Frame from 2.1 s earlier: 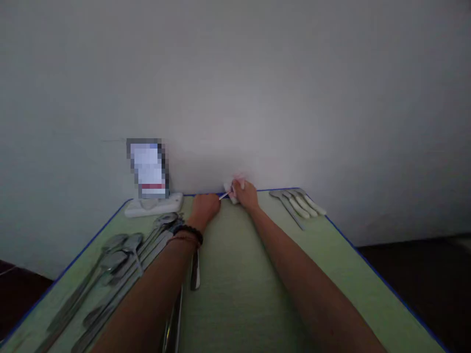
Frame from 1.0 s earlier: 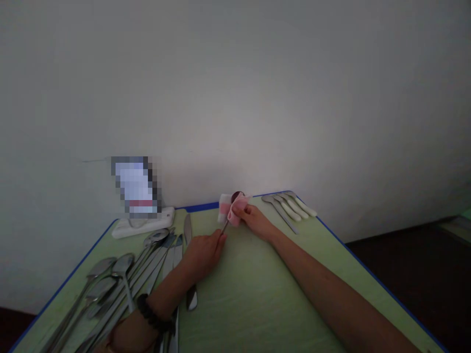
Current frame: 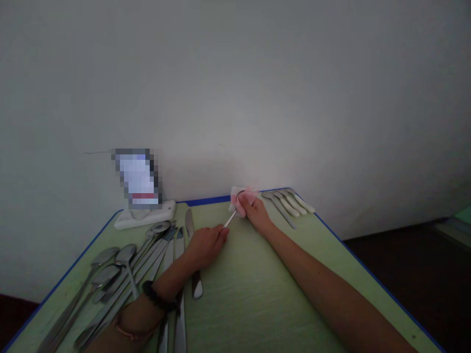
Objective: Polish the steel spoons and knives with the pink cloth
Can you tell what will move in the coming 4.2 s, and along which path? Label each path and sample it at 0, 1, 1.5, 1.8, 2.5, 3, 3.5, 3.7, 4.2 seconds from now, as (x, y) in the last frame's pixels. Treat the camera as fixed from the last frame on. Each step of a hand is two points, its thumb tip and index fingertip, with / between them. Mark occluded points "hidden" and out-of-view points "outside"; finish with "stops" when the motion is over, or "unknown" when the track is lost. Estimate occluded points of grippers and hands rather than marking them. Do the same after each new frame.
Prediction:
pink and white cloth: (242, 200) (245, 200) (244, 201) (244, 202) (242, 205) (251, 198) (233, 210) (239, 206) (230, 209)
round-bowled steel spoon: (232, 218) (229, 213) (231, 215) (232, 218) (231, 219) (237, 215) (232, 208) (235, 210) (232, 199)
right hand: (240, 195)/(238, 205) (241, 196)/(236, 199) (240, 199)/(237, 200) (247, 198)/(242, 200) (238, 200)/(236, 206) (250, 187)/(245, 193) (230, 203)/(225, 210) (237, 195)/(232, 201) (226, 207)/(224, 215)

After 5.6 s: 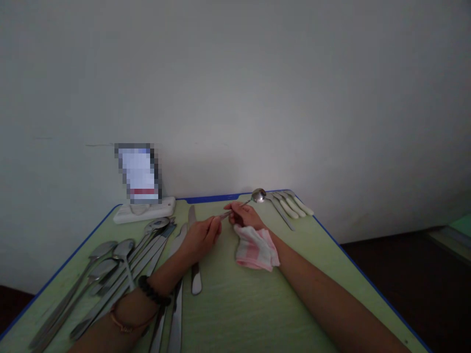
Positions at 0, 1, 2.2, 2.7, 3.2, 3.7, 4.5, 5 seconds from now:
round-bowled steel spoon: (244, 205) (280, 199) (280, 209) (280, 210) (280, 209) (280, 209) (271, 210) (271, 210)
left hand: (219, 218)/(217, 236) (227, 228)/(222, 238) (228, 229)/(222, 240) (228, 230)/(221, 241) (228, 230)/(221, 241) (228, 231)/(221, 241) (183, 253)/(186, 236) (170, 272)/(173, 256)
right hand: (230, 203)/(224, 209) (275, 192)/(276, 203) (278, 211)/(277, 208) (279, 214)/(278, 208) (277, 213)/(278, 213) (279, 210)/(280, 202) (237, 260)/(239, 238) (230, 246)/(234, 232)

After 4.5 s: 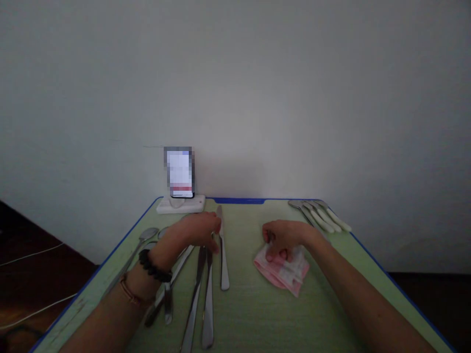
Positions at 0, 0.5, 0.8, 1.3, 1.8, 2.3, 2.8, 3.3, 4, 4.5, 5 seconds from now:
pink and white cloth: (282, 269) (282, 269) (282, 269) (282, 269) (282, 269) (282, 269) (270, 257) (253, 238) (252, 234) stops
short steel spoon: hidden hidden hidden hidden (144, 254) (157, 237) (204, 238) (223, 240) (203, 228) stops
long steel spoon: hidden hidden hidden hidden hidden hidden hidden (132, 279) (126, 278) (122, 277) (190, 256)
left hand: (214, 250)/(217, 235) (203, 266)/(206, 251) (210, 234)/(205, 225) (170, 236)/(162, 232) (157, 244)/(161, 229) (180, 217)/(177, 208) (232, 221)/(228, 228) (239, 223)/(240, 233) (172, 246)/(169, 226) (161, 246)/(162, 235) (215, 217)/(215, 215)
right hand: (267, 267)/(267, 244) (259, 251)/(262, 238) (255, 246)/(261, 237) (254, 243)/(261, 237) (253, 244)/(261, 237) (254, 244)/(261, 237) (250, 234)/(259, 233) (252, 228)/(251, 221) (251, 224)/(250, 221) stops

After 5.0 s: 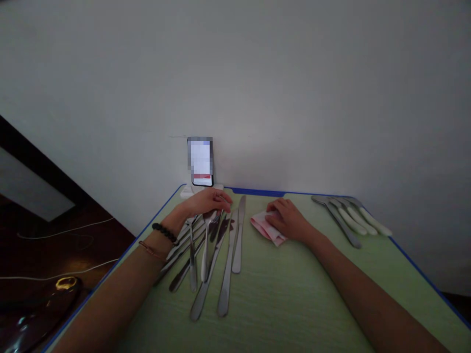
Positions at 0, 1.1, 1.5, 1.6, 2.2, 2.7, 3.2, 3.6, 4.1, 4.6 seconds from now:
pink and white cloth: (268, 227) (268, 227) (269, 219) (273, 217) (275, 210) (280, 201) (281, 197) (278, 202) (288, 197) (281, 201)
long steel spoon: (207, 238) (183, 240) (231, 231) (241, 231) (256, 231) (255, 224) (259, 228) (257, 229) (272, 220) (270, 212)
left hand: (231, 206)/(231, 204) (195, 218)/(189, 217) (255, 208)/(248, 209) (264, 206)/(256, 208) (269, 214)/(264, 214) (267, 208)/(262, 216) (271, 218)/(269, 223) (270, 217)/(269, 227) (274, 223)/(271, 239) (270, 217)/(267, 232)
right hand: (269, 216)/(267, 213) (268, 216)/(268, 213) (272, 208)/(274, 205) (277, 205)/(278, 204) (273, 214)/(270, 206) (282, 196)/(281, 190) (286, 196)/(285, 191) (285, 194)/(282, 195) (288, 191)/(284, 192) (289, 192)/(284, 192)

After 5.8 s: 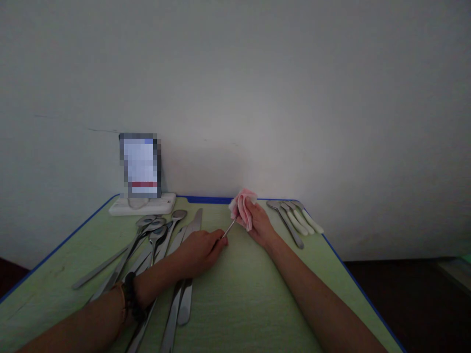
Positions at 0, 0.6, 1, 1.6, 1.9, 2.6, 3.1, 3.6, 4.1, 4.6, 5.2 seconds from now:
right hand: (245, 198)/(240, 201) (238, 204)/(238, 201) (238, 204)/(238, 201) (238, 204)/(237, 201) (237, 204)/(237, 202) (237, 204)/(236, 202) (237, 207)/(236, 202) (239, 212)/(238, 204) (240, 201)/(237, 203) (236, 209)/(235, 205) (244, 196)/(235, 206)

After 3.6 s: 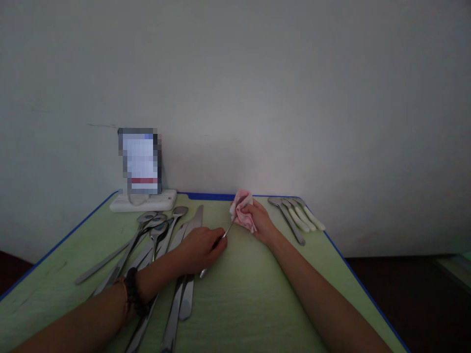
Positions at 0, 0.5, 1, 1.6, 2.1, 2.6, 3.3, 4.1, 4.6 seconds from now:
long steel spoon: (227, 232) (227, 233) (225, 234) (226, 235) (229, 235) (242, 240) (237, 243) (241, 238) (240, 235)
left hand: (226, 239)/(220, 248) (226, 240)/(219, 248) (226, 240)/(218, 250) (228, 240)/(220, 248) (230, 241)/(220, 250) (237, 286)/(246, 246) (238, 293)/(249, 246) (235, 281)/(253, 254) (237, 279)/(249, 245)
right hand: (241, 209)/(239, 201) (241, 197)/(238, 199) (237, 205)/(236, 201) (246, 193)/(236, 203) (242, 196)/(239, 199) (250, 192)/(244, 196) (239, 198)/(234, 202) (249, 190)/(242, 197) (251, 190)/(243, 195)

